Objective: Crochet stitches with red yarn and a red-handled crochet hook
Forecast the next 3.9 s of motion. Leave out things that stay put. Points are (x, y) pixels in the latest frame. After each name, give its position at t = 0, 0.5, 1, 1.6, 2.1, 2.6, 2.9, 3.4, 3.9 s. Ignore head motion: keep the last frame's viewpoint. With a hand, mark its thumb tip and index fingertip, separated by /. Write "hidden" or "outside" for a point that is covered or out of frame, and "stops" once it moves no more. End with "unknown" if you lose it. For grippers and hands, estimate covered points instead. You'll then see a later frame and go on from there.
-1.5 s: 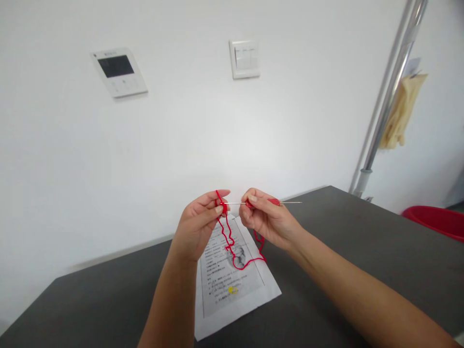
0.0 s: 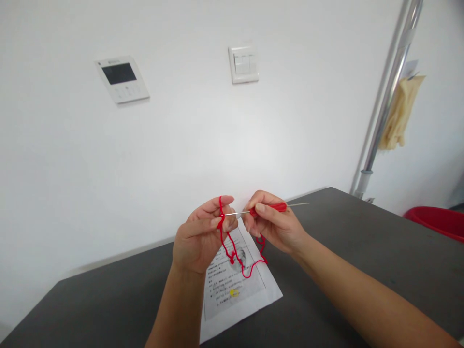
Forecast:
red-handled crochet hook: (267, 209) (285, 208) (287, 213) (263, 206) (259, 208) (265, 208) (267, 206) (270, 219) (273, 223)
red yarn crochet piece: (221, 220) (226, 218) (225, 217) (232, 213) (240, 210) (243, 219) (244, 214) (232, 217) (232, 213)
left hand: (224, 218)/(231, 202) (228, 216)/(236, 206) (227, 217)/(232, 208) (237, 212)/(234, 201) (244, 207)/(244, 201) (249, 218)/(249, 205) (250, 215)/(250, 205) (241, 218)/(239, 195) (237, 213)/(235, 194)
right hand: (256, 205)/(250, 212) (258, 205)/(256, 217) (257, 210)/(256, 222) (255, 199)/(256, 206) (251, 196)/(254, 203) (256, 199)/(259, 207) (257, 197)/(260, 203) (244, 216)/(246, 216) (245, 214)/(236, 217)

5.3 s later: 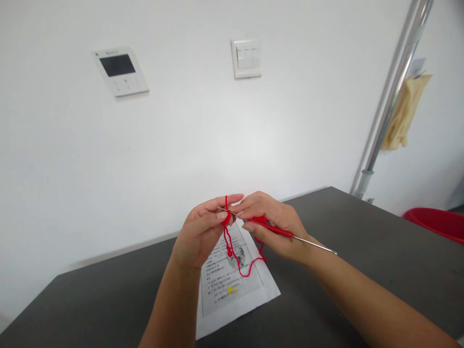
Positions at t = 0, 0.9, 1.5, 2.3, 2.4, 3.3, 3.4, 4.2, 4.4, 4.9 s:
red-handled crochet hook: (273, 229) (278, 235) (280, 206) (283, 229) (286, 226) (284, 213) (284, 212) (293, 226) (295, 209) (283, 215)
red yarn crochet piece: (227, 218) (215, 215) (223, 218) (234, 212) (233, 212) (231, 224) (232, 225) (231, 221) (236, 222) (233, 217)
left hand: (233, 214)/(240, 198) (218, 214)/(227, 200) (228, 217)/(234, 204) (241, 211)/(241, 198) (240, 211)/(239, 200) (234, 220)/(235, 210) (235, 221)/(237, 210) (232, 218)/(233, 206) (236, 219)/(237, 211) (242, 216)/(234, 217)
right hand: (244, 224)/(233, 221) (248, 235)/(235, 230) (258, 205)/(252, 208) (249, 224)/(244, 223) (249, 222)/(247, 221) (260, 218)/(257, 216) (263, 218)/(258, 215) (253, 225)/(253, 230) (265, 214)/(264, 216) (260, 216)/(256, 215)

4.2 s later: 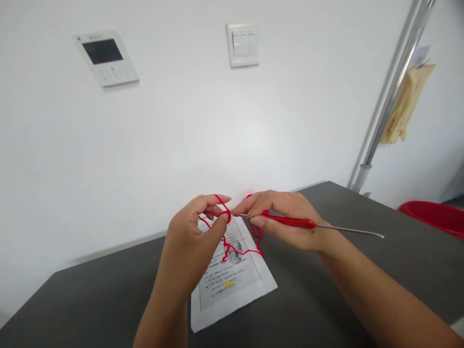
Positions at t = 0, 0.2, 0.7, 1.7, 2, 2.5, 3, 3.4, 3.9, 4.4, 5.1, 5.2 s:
red-handled crochet hook: (290, 221) (293, 203) (280, 210) (275, 226) (276, 219) (276, 221) (276, 210) (278, 206) (279, 209) (276, 228) (277, 206) (277, 204)
red yarn crochet piece: (227, 217) (231, 217) (228, 212) (232, 213) (235, 209) (236, 205) (240, 207) (241, 203) (238, 203) (236, 210) (227, 215) (228, 215)
left hand: (227, 214)/(229, 201) (232, 214)/(233, 206) (237, 211)/(229, 213) (239, 205)/(232, 215) (246, 209)/(235, 214) (240, 205)/(239, 210) (241, 203)/(237, 211) (244, 198)/(239, 208) (230, 193)/(237, 194) (239, 206)/(236, 192) (229, 212)/(230, 198) (229, 211)/(230, 201)
right hand: (249, 221)/(248, 226) (261, 209)/(260, 212) (255, 211)/(251, 211) (243, 220)/(237, 216) (246, 213)/(243, 211) (242, 212)/(242, 209) (240, 206)/(246, 204) (243, 204)/(252, 202) (241, 204)/(250, 202) (247, 214)/(240, 215) (251, 212)/(247, 208) (253, 209)/(249, 206)

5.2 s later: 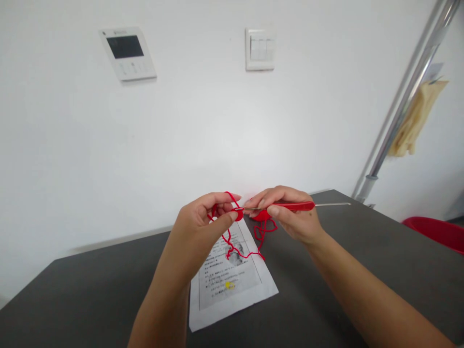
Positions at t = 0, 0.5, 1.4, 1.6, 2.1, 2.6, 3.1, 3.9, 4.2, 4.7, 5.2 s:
red-handled crochet hook: (291, 207) (289, 203) (285, 218) (286, 220) (285, 209) (296, 217) (290, 224) (302, 239) (299, 238) (296, 215) (297, 212)
red yarn crochet piece: (238, 215) (240, 213) (244, 214) (245, 213) (250, 214) (247, 218) (241, 221) (243, 224) (241, 222) (236, 216) (238, 221)
left hand: (240, 211)/(240, 201) (246, 208)/(242, 188) (246, 211)/(242, 187) (248, 211)/(242, 188) (258, 214)/(248, 186) (253, 217)/(246, 188) (247, 217)/(244, 190) (248, 221)/(247, 194) (246, 217)/(245, 191) (240, 212)/(239, 189) (241, 218)/(240, 195)
right hand: (266, 210)/(262, 207) (265, 207)/(261, 204) (253, 216)/(255, 218) (248, 215)/(258, 215) (250, 213)/(260, 209) (258, 214)/(260, 215) (259, 226)/(256, 223) (265, 230)/(262, 236) (261, 229)/(258, 233) (263, 219)/(264, 213) (269, 223)/(268, 219)

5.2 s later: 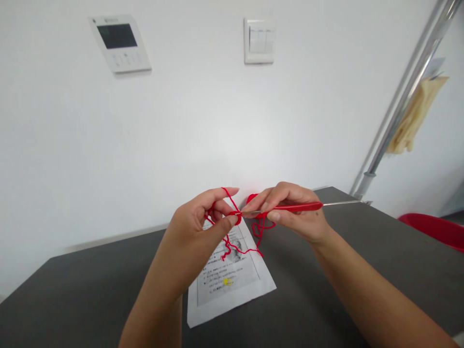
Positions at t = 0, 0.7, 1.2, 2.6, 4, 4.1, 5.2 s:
red-handled crochet hook: (296, 208) (310, 209) (307, 205) (274, 214) (281, 200) (282, 200) (278, 203)
red yarn crochet piece: (236, 217) (240, 218) (243, 219) (243, 203) (249, 200) (249, 200) (244, 202)
left hand: (238, 214)/(237, 191) (242, 215)/(242, 192) (245, 213)/(246, 200) (241, 204)/(242, 209) (255, 196)/(250, 199) (250, 196)/(247, 200) (244, 200)/(239, 189)
right hand: (267, 219)/(266, 215) (271, 215)/(271, 220) (274, 216)/(273, 214) (247, 205)/(246, 204) (251, 194)/(251, 199) (251, 194)/(250, 200) (246, 199)/(250, 206)

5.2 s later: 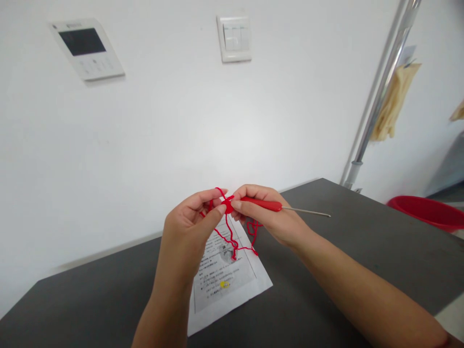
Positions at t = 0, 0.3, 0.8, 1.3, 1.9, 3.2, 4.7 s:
red-handled crochet hook: (261, 204) (263, 204) (293, 195) (288, 207) (278, 211) (277, 213) (286, 201)
red yarn crochet piece: (228, 206) (228, 205) (222, 203) (224, 206) (227, 214) (224, 218) (227, 222)
left hand: (228, 203)/(223, 193) (227, 200)/(226, 192) (225, 201)/(220, 190) (228, 202)/(223, 191) (231, 211)/(222, 183) (225, 214)/(217, 183) (223, 217)/(221, 189)
right hand: (228, 203)/(234, 209) (229, 202)/(236, 209) (267, 179)/(257, 202) (253, 199)/(257, 202) (246, 214)/(247, 211) (239, 219)/(239, 222) (255, 215)/(255, 216)

